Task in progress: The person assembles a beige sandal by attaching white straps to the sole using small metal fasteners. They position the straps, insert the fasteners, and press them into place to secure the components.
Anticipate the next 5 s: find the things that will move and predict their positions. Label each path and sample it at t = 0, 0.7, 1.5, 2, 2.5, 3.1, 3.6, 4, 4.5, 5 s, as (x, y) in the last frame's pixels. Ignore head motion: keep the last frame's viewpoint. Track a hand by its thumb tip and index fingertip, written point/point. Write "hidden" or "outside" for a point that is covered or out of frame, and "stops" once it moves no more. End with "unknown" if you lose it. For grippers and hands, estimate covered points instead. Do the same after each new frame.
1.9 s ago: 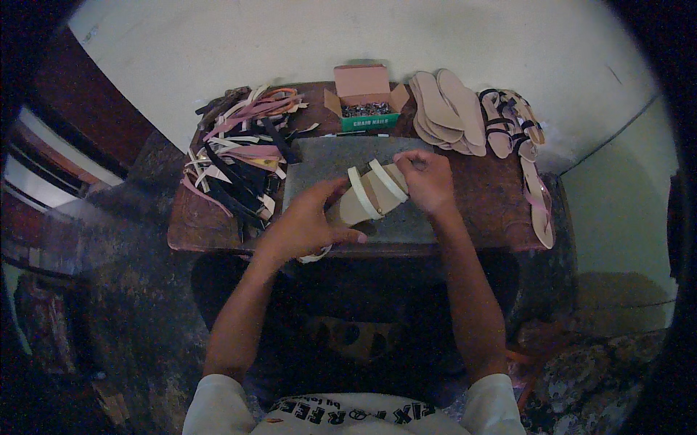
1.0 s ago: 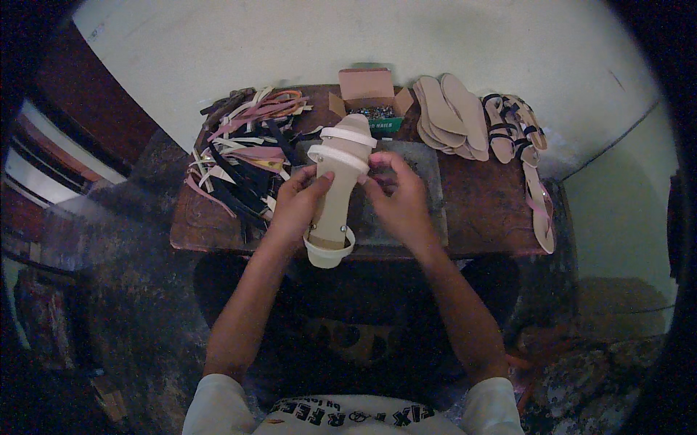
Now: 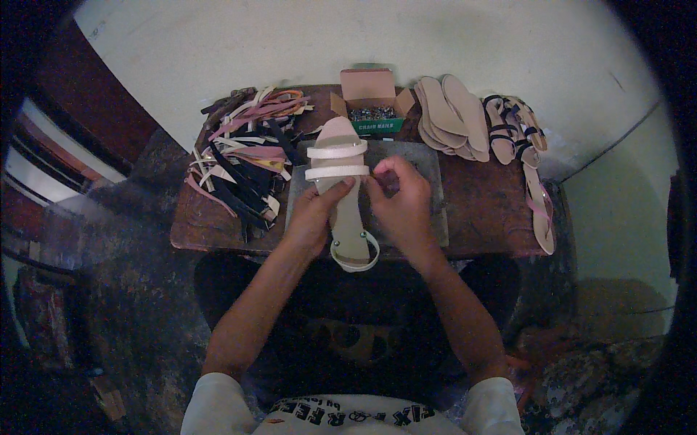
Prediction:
beige sandal with white straps: (344, 196) (337, 197) (344, 197) (350, 198) (338, 200) (340, 208) (335, 206) (339, 213) (337, 214) (333, 207)
left hand: (349, 181)/(352, 179) (345, 184)/(343, 179) (355, 188)/(352, 181) (358, 189)/(354, 183) (345, 180)/(347, 182) (352, 186)/(352, 192) (342, 185)/(342, 192) (356, 197)/(348, 205) (355, 197)/(348, 204) (347, 189)/(342, 192)
right hand: (373, 179)/(377, 169) (366, 180)/(366, 174) (365, 184)/(369, 176) (368, 186)/(371, 176) (363, 187)/(364, 175) (364, 192)/(373, 184) (365, 196)/(364, 186) (368, 212)/(370, 195) (368, 212)/(373, 198) (369, 198)/(377, 192)

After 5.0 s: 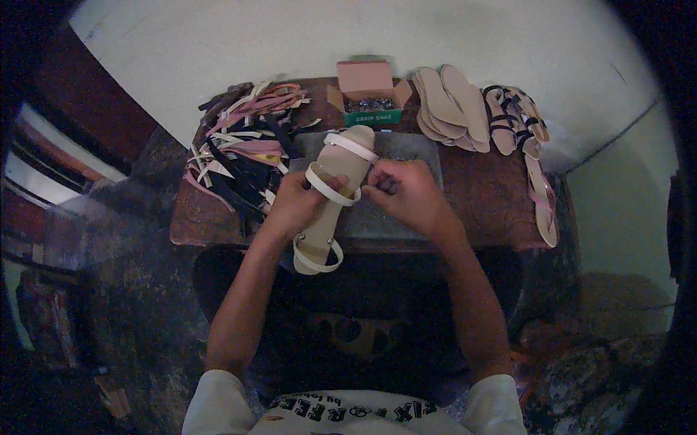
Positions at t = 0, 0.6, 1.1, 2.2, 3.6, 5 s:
beige sandal with white straps: (330, 200) (323, 191) (328, 192) (335, 193) (324, 184) (332, 187)
left hand: (344, 181)/(339, 184) (332, 167)/(330, 169) (331, 169)/(331, 171) (337, 169)/(340, 169) (332, 170)/(328, 158) (344, 172)/(344, 159)
right hand: (367, 190)/(374, 184) (372, 178)/(367, 171) (355, 183)/(358, 168) (357, 166)/(349, 167) (371, 166)/(363, 158) (363, 162)/(361, 160)

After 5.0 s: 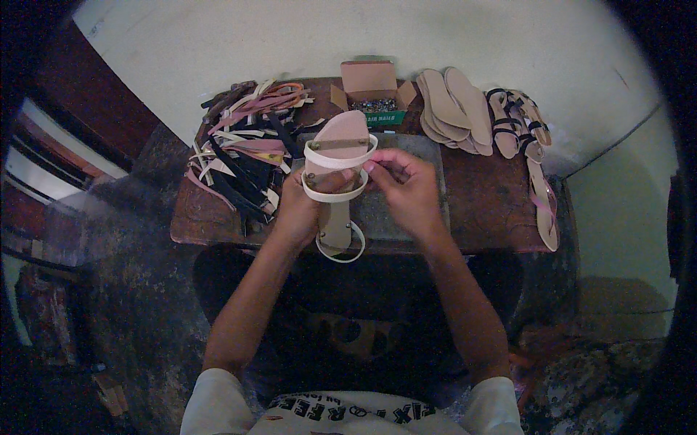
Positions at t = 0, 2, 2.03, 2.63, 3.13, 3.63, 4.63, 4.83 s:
right hand: (366, 163)/(365, 161) (368, 182)/(365, 171) (368, 182)/(365, 169) (366, 182)/(363, 165) (364, 180)/(363, 168) (364, 178)/(364, 170) (358, 183)/(359, 161) (358, 178)/(362, 161)

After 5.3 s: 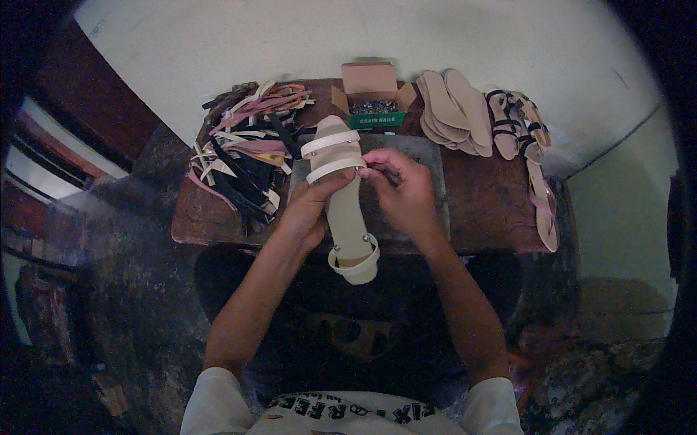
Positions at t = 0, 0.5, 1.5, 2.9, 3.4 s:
beige sandal with white straps: (342, 198) (338, 200) (340, 208) (370, 148) (382, 160)
left hand: (350, 173)/(349, 166) (346, 173)/(346, 169) (357, 188)/(345, 173) (317, 158)/(324, 152) (333, 176)/(326, 168)
right hand: (363, 173)/(365, 162) (363, 176)/(361, 156) (357, 189)/(358, 169) (417, 165)/(432, 118) (429, 146)/(444, 121)

